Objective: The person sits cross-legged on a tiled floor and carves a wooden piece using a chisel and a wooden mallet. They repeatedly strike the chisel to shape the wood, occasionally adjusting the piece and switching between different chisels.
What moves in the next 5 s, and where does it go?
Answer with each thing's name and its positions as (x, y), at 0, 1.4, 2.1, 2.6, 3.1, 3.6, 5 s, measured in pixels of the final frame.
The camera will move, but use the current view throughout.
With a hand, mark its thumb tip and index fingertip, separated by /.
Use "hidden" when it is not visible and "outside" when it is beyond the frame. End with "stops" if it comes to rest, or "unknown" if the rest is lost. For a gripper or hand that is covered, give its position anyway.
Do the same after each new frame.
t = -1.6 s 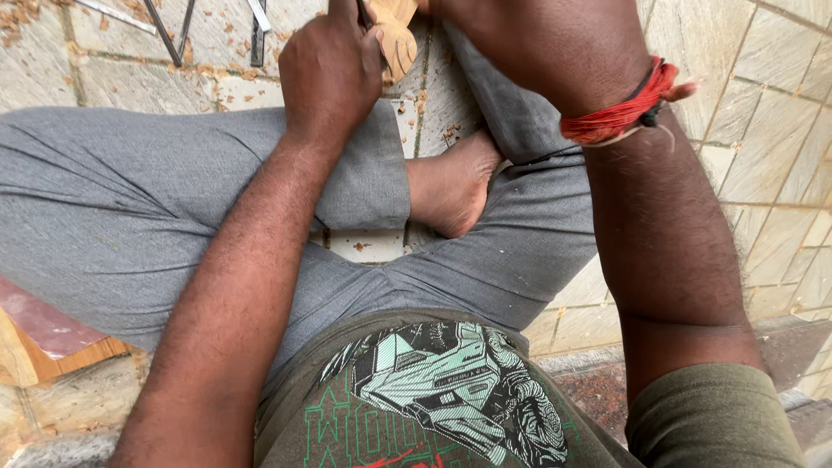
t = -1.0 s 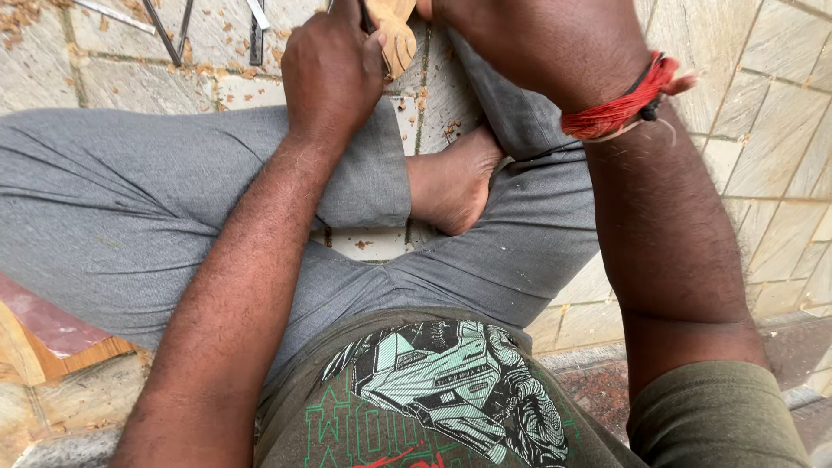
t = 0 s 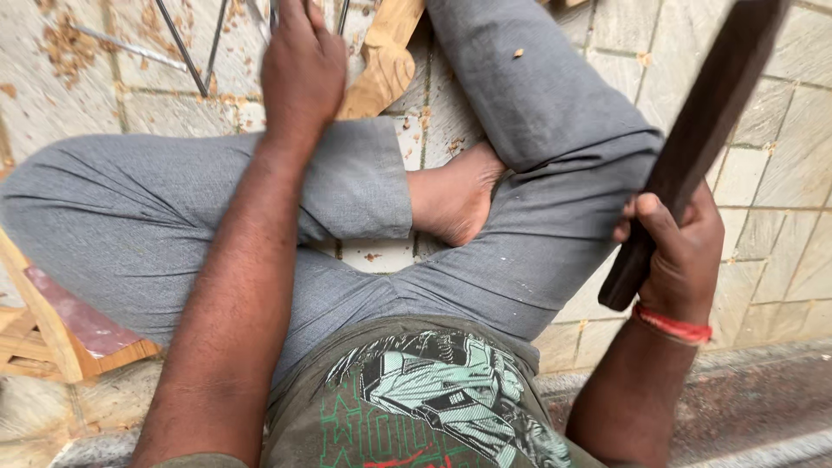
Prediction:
dark wooden mallet stick: (695, 149) (670, 204) (665, 192) (655, 190) (662, 184) (655, 179) (499, 181)
carved wooden paw leg: (383, 65) (343, 78) stops
thin dark chisel: (343, 16) outside stops
wide flat steel chisel: (265, 58) (265, 58) (265, 58) outside outside (473, 132) (450, 130)
left hand: (326, 26)/(314, 14) (348, 38)/(264, 5) (337, 70)/(304, 58) (227, 3)/outside (244, 7)/outside (449, 133)/(448, 122) (467, 119)/(452, 135)
right hand: (641, 194)/(647, 183) (631, 209)/(646, 197) (623, 200)/(636, 195) (611, 201)/(630, 194) (614, 198)/(634, 188) (613, 192)/(624, 185) (476, 209)/(522, 166)

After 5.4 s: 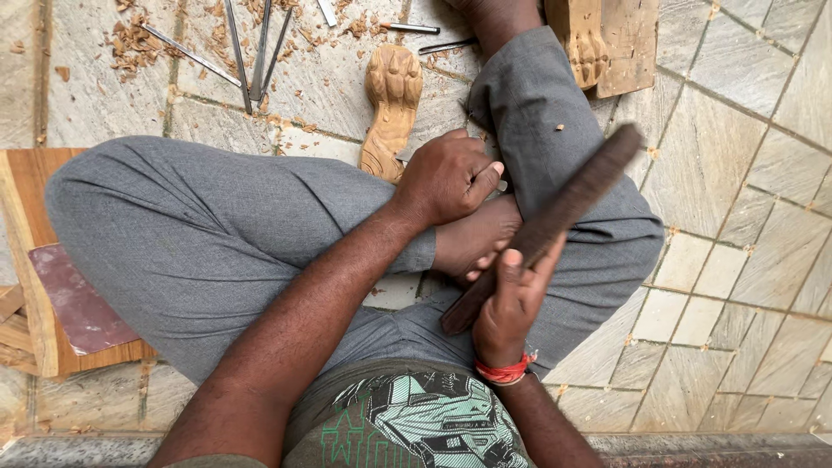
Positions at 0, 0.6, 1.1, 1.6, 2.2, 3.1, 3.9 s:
dark wooden mallet stick: (543, 227) (504, 218) (523, 225) (508, 228) (525, 224) (505, 218) (657, 268)
wide flat steel chisel: (491, 181) (402, 158) (400, 153) (394, 155) (395, 151) (387, 147) hidden
left hand: (493, 169)/(475, 182) (489, 172)/(470, 186) (477, 182)/(461, 189) (475, 172)/(456, 186) (472, 173)/(451, 185) (469, 160)/(449, 172) (381, 214)/(401, 129)
right hand: (513, 255)/(561, 225) (486, 253)/(535, 219) (490, 258)/(546, 229) (465, 260)/(530, 223) (486, 251)/(552, 224) (463, 244)/(521, 205) (604, 296)/(678, 267)

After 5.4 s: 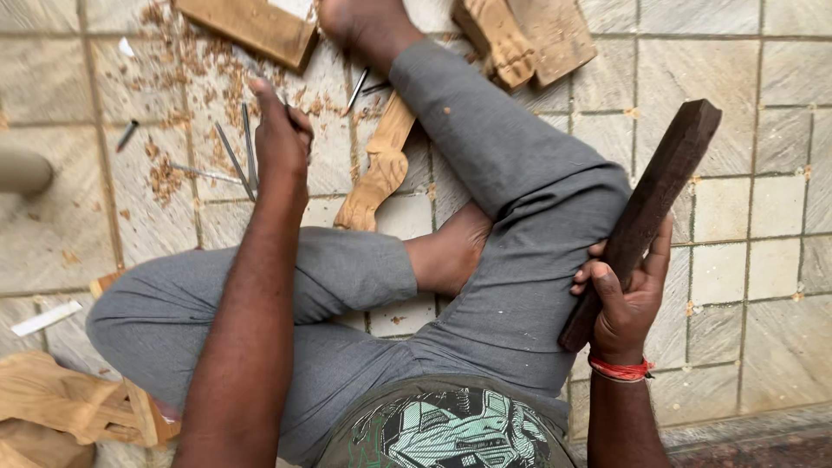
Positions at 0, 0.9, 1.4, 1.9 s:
dark wooden mallet stick: (642, 224) (631, 205) (570, 177) (206, 139)
wide flat steel chisel: (289, 114) (322, 124) (317, 162) (321, 160)
left hand: (281, 99)/(311, 138) (321, 115)/(312, 111) (330, 152)/(317, 151) (343, 160)/(336, 163)
right hand: (596, 262)/(663, 214) (588, 246)/(652, 201) (527, 242)/(592, 168) (274, 156)/(205, 107)

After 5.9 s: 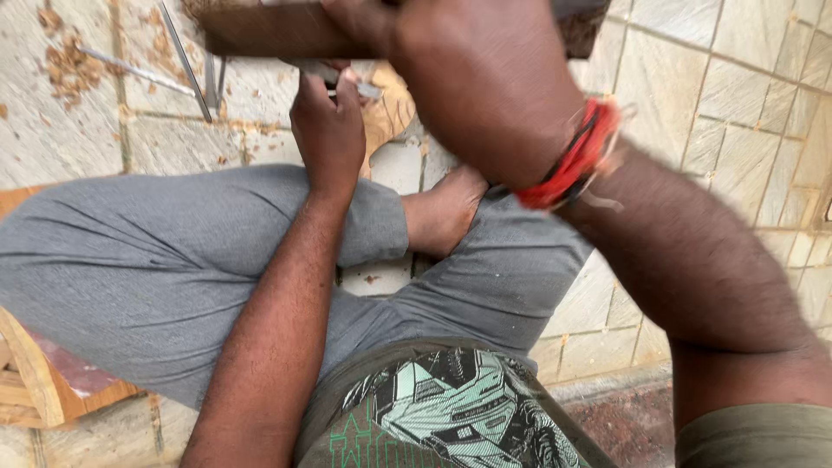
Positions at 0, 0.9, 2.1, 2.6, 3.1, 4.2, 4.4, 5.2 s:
dark wooden mallet stick: hidden (541, 233) (590, 135) outside outside outside outside outside
wide flat steel chisel: (335, 78) (299, 78) (359, 2) (371, 13) (367, 11) (371, 19) (370, 18) (300, 91)
left hand: (347, 77)/(342, 81) (322, 67)/(308, 56) (368, 31)/(352, 17) (371, 32)/outside (373, 30)/(360, 9) (372, 33)/outside (370, 35)/outside (325, 81)/(310, 81)

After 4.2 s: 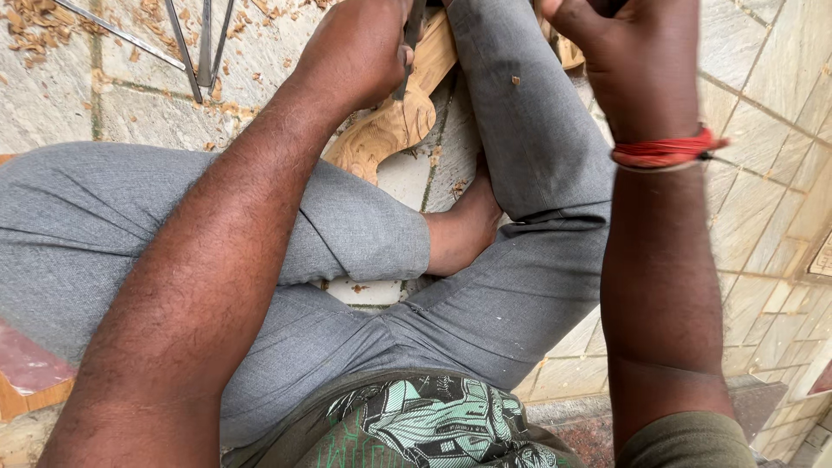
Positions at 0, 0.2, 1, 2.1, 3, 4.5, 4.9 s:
dark wooden mallet stick: (601, 5) (556, 13) (529, 53) (299, 72) (388, 106) (376, 109) (353, 96)
wide flat steel chisel: (411, 39) (410, 38) (326, 99) (336, 91) (347, 110) hidden (332, 99)
left hand: (409, 53)/(401, 8) (407, 54)/(401, 7) (353, 93)/(337, 91) (361, 94)/(346, 99) (365, 100)/(357, 101) (361, 96)/(365, 104) (353, 91)/(361, 101)
right hand: (534, 16)/(557, 7) (532, 35)/(563, 24) (488, 105)/outside (370, 111)/(310, 51) (396, 116)/(340, 73) (389, 121)/(336, 68) (411, 121)/(355, 60)

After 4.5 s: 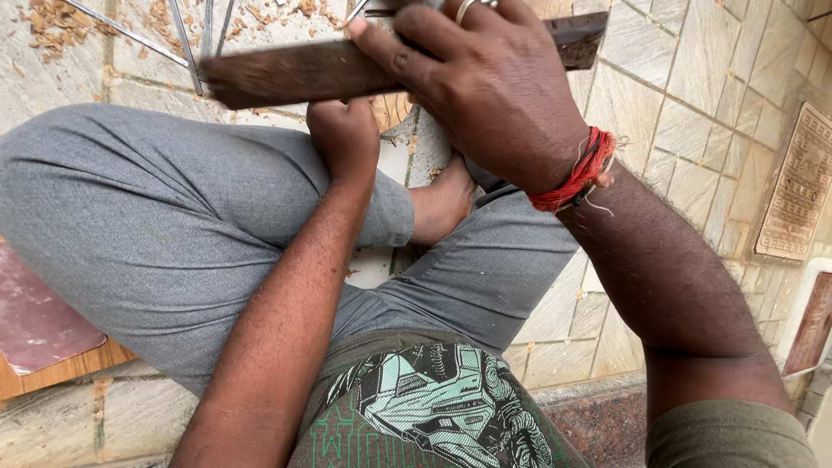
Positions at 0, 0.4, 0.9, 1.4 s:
dark wooden mallet stick: (403, 61) (386, 48) (409, 60) (380, 45)
wide flat steel chisel: hidden (332, 91) (343, 87) (353, 83)
left hand: (361, 87)/(362, 96) (352, 82)/(359, 93) (355, 87)/(350, 91) (352, 78)/(342, 85)
right hand: (413, 74)/(372, 25) (430, 74)/(395, 11) (412, 69)/(374, 29) (414, 72)/(387, 23)

